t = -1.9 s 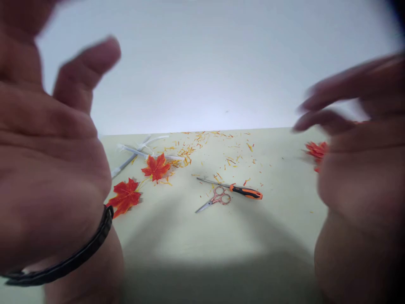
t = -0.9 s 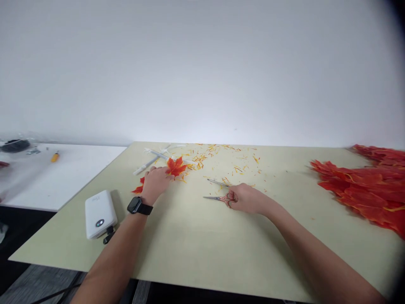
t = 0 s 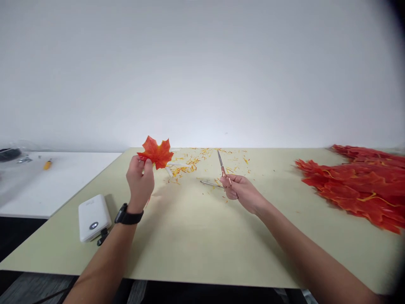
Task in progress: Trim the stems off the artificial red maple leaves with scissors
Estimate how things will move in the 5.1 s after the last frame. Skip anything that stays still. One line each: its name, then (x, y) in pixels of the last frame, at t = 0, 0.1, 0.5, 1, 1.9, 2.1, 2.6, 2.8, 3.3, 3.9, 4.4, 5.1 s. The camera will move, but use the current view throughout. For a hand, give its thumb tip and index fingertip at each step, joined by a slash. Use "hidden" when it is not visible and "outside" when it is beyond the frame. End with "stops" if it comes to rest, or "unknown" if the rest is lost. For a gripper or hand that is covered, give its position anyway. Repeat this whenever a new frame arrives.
small rose-gold scissors: (223, 171) (224, 170) (222, 173) (217, 176) (220, 174) (218, 175) (221, 174) (232, 169) (208, 185) (205, 187) stops
red maple sprig with two leaves: (155, 159) (156, 166) (201, 179) (190, 200) (191, 215) (197, 217) (200, 222) (201, 218) (199, 218) (201, 219) (200, 223) (197, 227)
left hand: (150, 160)/(151, 159) (150, 160)/(150, 161) (197, 189)/(202, 186) (202, 187)/(200, 173) (198, 183)/(193, 185) (202, 186)/(193, 188) (203, 187)/(201, 188) (199, 183)/(194, 189) (197, 182)/(195, 186) (198, 181)/(196, 184) (200, 186)/(197, 184) (202, 190)/(194, 194)
right hand: (219, 178)/(228, 187) (219, 177)/(227, 186) (220, 179)/(217, 188) (216, 183)/(213, 189) (216, 180)/(212, 182) (213, 182)/(214, 189) (216, 178)/(217, 184) (224, 173)/(223, 179) (208, 195)/(219, 200) stops

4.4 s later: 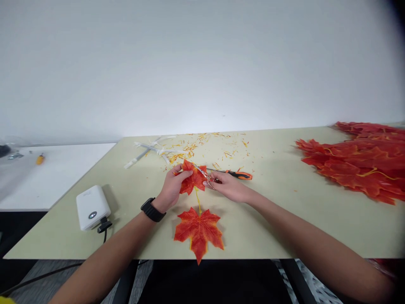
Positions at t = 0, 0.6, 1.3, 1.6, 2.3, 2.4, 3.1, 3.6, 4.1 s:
red maple sprig with two leaves: (199, 207) (195, 211) (196, 207) (195, 207) (194, 208) (193, 208) (194, 208) (201, 208) (191, 210)
left hand: (196, 171)/(193, 170) (199, 176)/(191, 180) (195, 169)/(190, 174) (195, 169)/(191, 174) (196, 170)/(193, 175) (196, 170)/(193, 175) (196, 170)/(192, 175) (197, 175)/(196, 176) (196, 175)/(194, 178)

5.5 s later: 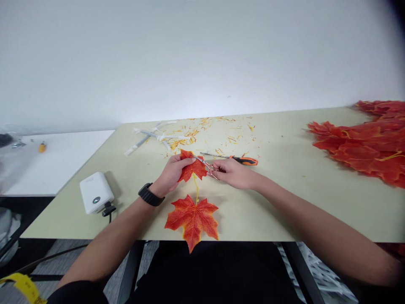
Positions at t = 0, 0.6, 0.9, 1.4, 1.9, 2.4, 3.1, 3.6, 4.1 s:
small rose-gold scissors: (206, 165) (206, 166) (206, 165) (205, 166) (204, 165) (204, 165) (219, 146) (226, 139) (231, 136)
red maple sprig with two leaves: (196, 196) (198, 195) (200, 195) (203, 194) (203, 194) (203, 195) (207, 191) (214, 182) (215, 178)
left hand: (198, 160)/(198, 162) (198, 159)/(198, 161) (199, 160)/(198, 161) (198, 158)/(197, 162) (198, 157)/(197, 162) (198, 157)/(198, 163) (199, 159)/(197, 160) (201, 158)/(197, 152) (201, 159)/(201, 161)
right hand: (209, 172)/(222, 174) (208, 173)/(220, 175) (207, 172)/(220, 175) (205, 172)/(218, 175) (204, 172)/(217, 176) (205, 172)/(217, 177) (212, 153)/(220, 161) (219, 151)/(231, 156) (223, 148)/(233, 154)

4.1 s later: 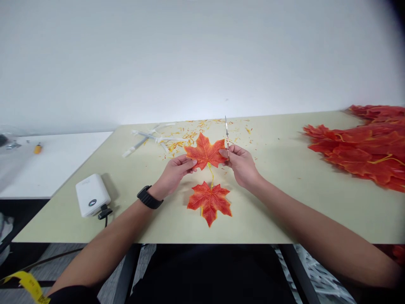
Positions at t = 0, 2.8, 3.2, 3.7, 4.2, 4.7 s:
small rose-gold scissors: (227, 139) hidden (232, 134) (204, 161) (203, 164) (203, 165)
red maple sprig with two leaves: (211, 180) (213, 173) (207, 181) (206, 191) (207, 193) (208, 196)
left hand: (198, 161)/(198, 163) (188, 152)/(186, 160) (191, 154)/(184, 166) (194, 157)/(190, 167) (195, 159)/(190, 168) (196, 161)/(192, 168)

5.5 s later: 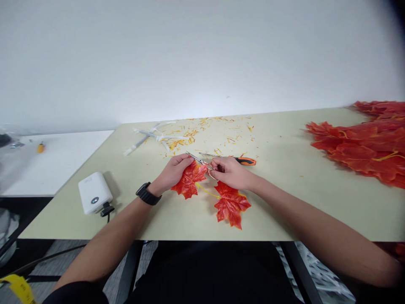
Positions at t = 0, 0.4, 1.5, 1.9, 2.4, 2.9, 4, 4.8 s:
small rose-gold scissors: (204, 163) (204, 163) (205, 162) (205, 162) (204, 162) (204, 163) (213, 151) (206, 161)
right hand: (209, 172)/(220, 173) (210, 172)/(221, 173) (210, 172)/(223, 171) (210, 172)/(222, 171) (211, 173)/(222, 171) (211, 173)/(222, 172) (213, 158)/(221, 163) (210, 171)/(222, 170)

